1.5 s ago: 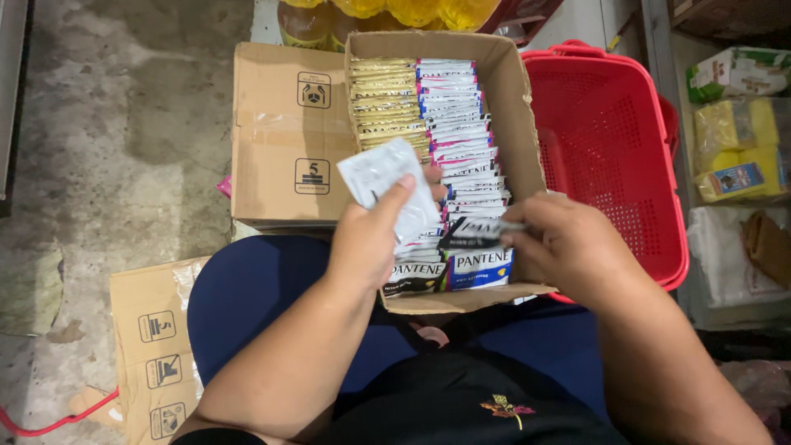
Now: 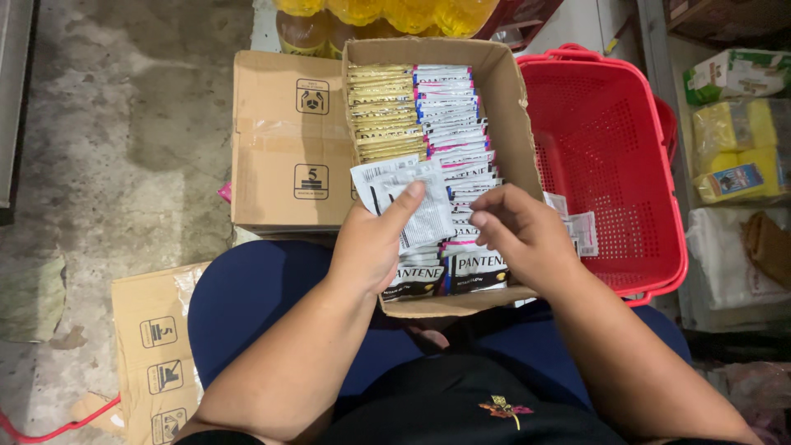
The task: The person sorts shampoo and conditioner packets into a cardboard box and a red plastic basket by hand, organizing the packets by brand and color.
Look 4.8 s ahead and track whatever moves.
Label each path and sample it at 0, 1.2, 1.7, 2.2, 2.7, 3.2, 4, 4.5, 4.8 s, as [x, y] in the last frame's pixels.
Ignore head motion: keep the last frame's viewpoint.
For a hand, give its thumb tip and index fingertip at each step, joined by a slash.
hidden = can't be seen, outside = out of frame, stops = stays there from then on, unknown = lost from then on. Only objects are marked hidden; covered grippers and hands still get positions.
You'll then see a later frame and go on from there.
black and white Pantene sachet: [418, 210] [433, 245] [397, 282] [405, 284] [405, 284] [405, 284] hidden hidden hidden
black and white Pantene sachet: [379, 179] [360, 169] [331, 166] [359, 178] [432, 222] [434, 246] [424, 284] [394, 278] [394, 278]
left hand: [415, 188]/[424, 168] [398, 180]/[397, 162] [363, 165]/[366, 145] [330, 161]/[380, 148] [384, 176]/[434, 174] [433, 228]/[441, 216] [434, 267]/[430, 244] [426, 201]/[425, 175] [366, 160]/[360, 149]
right hand: [471, 226]/[471, 212] [452, 251]/[458, 234] [414, 288]/[407, 265] [415, 269]/[414, 248] [469, 229]/[471, 218] [458, 245]/[458, 220] [432, 277]/[431, 262] [573, 247]/[564, 242] [545, 235]/[543, 193]

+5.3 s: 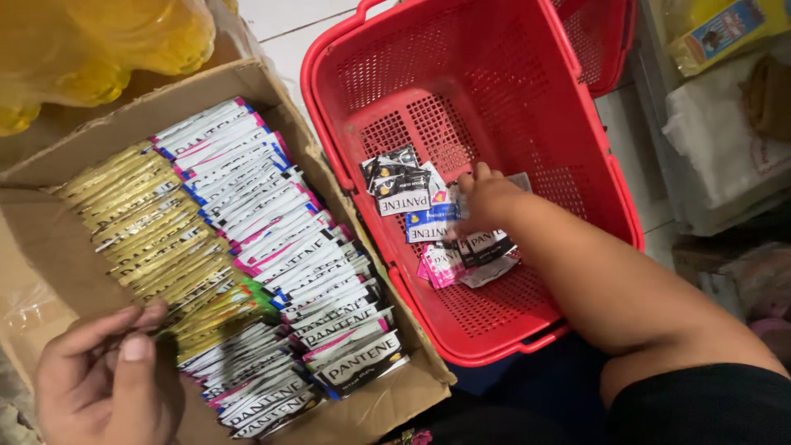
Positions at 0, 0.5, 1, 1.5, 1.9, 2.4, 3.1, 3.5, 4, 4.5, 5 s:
blue and white Pantene sachet: [430, 222] [430, 222] [430, 222] [415, 254] [416, 257] [437, 242] outside outside outside outside outside
pink and white Pantene sachet: hidden hidden hidden hidden hidden [420, 188] [339, 322] [344, 324] [316, 357] [291, 293] [313, 278]
pink and white Pantene sachet: hidden hidden hidden hidden hidden hidden [369, 419] [381, 414] [337, 439] [315, 375] [253, 356]
black and white Pantene sachet: hidden hidden hidden hidden hidden hidden [297, 427] [318, 407] [281, 380] [273, 380] [281, 421]
left hand: [133, 339]/[126, 331] [147, 332]/[139, 321] [135, 343]/[128, 337] [140, 339]/[131, 324] [147, 338]/[141, 325] [170, 330]/[160, 303] outside/[347, 357] [349, 431]/[349, 357] [289, 398]/[287, 337] [284, 394]/[283, 325] [264, 394]/[278, 322]
right hand: [455, 237]/[464, 180] [467, 236]/[458, 183] [463, 243]/[435, 197] [442, 261]/[435, 241] [426, 270]/[443, 250] [459, 238]/[454, 223] [357, 394]/[345, 359] [364, 391]/[369, 318] [406, 382]/[380, 380] [371, 348]/[354, 302] [360, 345]/[360, 307]

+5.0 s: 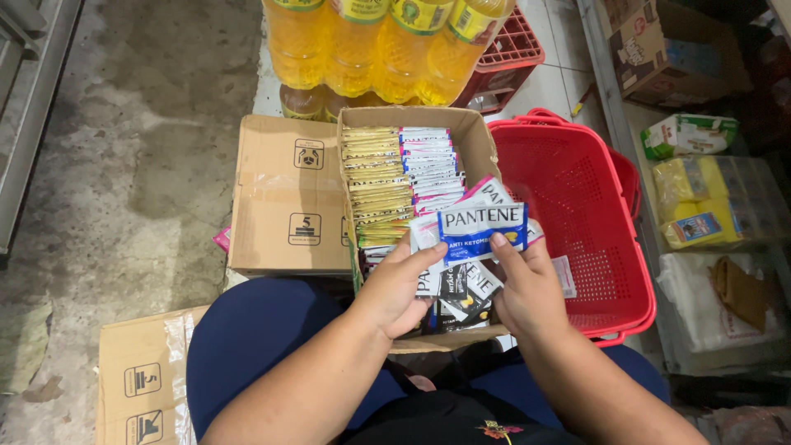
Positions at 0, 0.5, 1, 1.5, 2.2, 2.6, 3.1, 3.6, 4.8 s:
blue and white Pantene sachet: [483, 231] [477, 250] [460, 280] [456, 297] [449, 299] [449, 303] [451, 303] [457, 310] [457, 310]
pink and white Pantene sachet: [486, 194] [453, 220] [455, 231] [397, 189] [404, 197] [405, 198] [407, 197] [405, 196] [403, 205]
pink and white Pantene sachet: [426, 234] [423, 232] [416, 234] [370, 160] [379, 166] [381, 167] [383, 167] [381, 166] [380, 175]
black and white Pantene sachet: [429, 279] [426, 277] [423, 280] [372, 247] [381, 252] [384, 253] [385, 253] [384, 252] [386, 258]
black and white Pantene sachet: [470, 289] [463, 303] [447, 311] [414, 241] [420, 247] stops
left hand: [440, 246]/[447, 219] [430, 238]/[445, 217] [436, 242]/[447, 225] [363, 202]/[372, 182] [373, 208]/[382, 196] [375, 207]/[385, 198] [376, 207]/[385, 198] [374, 207]/[382, 194] [375, 214]/[386, 199]
right hand: [499, 239]/[503, 220] [493, 247]/[509, 215] [479, 264]/[484, 239] [475, 295]/[478, 281] [453, 304]/[453, 273] [464, 319]/[452, 274] [462, 308]/[455, 274] [465, 277]/[482, 217] [457, 245]/[483, 186]

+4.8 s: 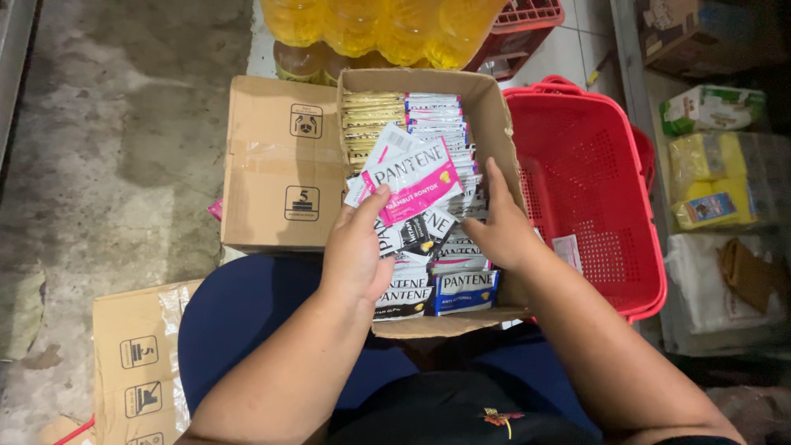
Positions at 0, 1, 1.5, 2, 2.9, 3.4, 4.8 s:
pink and white Pantene sachet: [413, 178] [420, 266] [395, 294] [398, 300] stops
pink and white Pantene sachet: [388, 146] [294, 127] [320, 143] [360, 149] [516, 190] [461, 231] [398, 293]
black and white Pantene sachet: [393, 235] [321, 198] [332, 213] [359, 217] [409, 217] [416, 222] [340, 183]
black and white Pantene sachet: [429, 229] [362, 178] [379, 194] [401, 210] [439, 257] [435, 274] [392, 205]
left hand: [383, 188]/[394, 172] [295, 153]/[304, 127] [315, 163]/[322, 136] [356, 172]/[361, 148] [399, 186]/[418, 175] [435, 222]/[437, 190] [339, 167]/[343, 148]
right hand: [465, 222]/[495, 160] [447, 262]/[446, 254] [406, 290]/[409, 270] [441, 216]/[440, 203] [532, 211]/[549, 208] [460, 245]/[477, 203] [418, 292]/[414, 277]

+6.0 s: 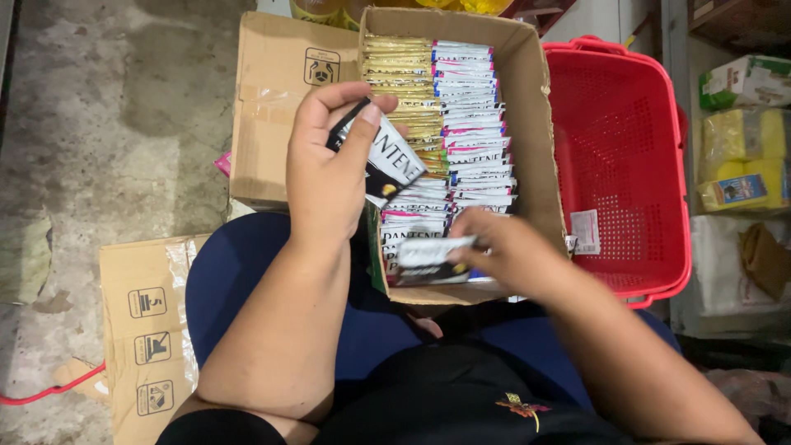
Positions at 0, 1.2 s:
black and white Pantene sachet: [435, 257] [416, 268]
black and white Pantene sachet: [379, 152] [456, 208]
left hand: [375, 112]/[368, 89] [436, 159]/[450, 135]
right hand: [452, 260]/[454, 247] [468, 213]/[471, 200]

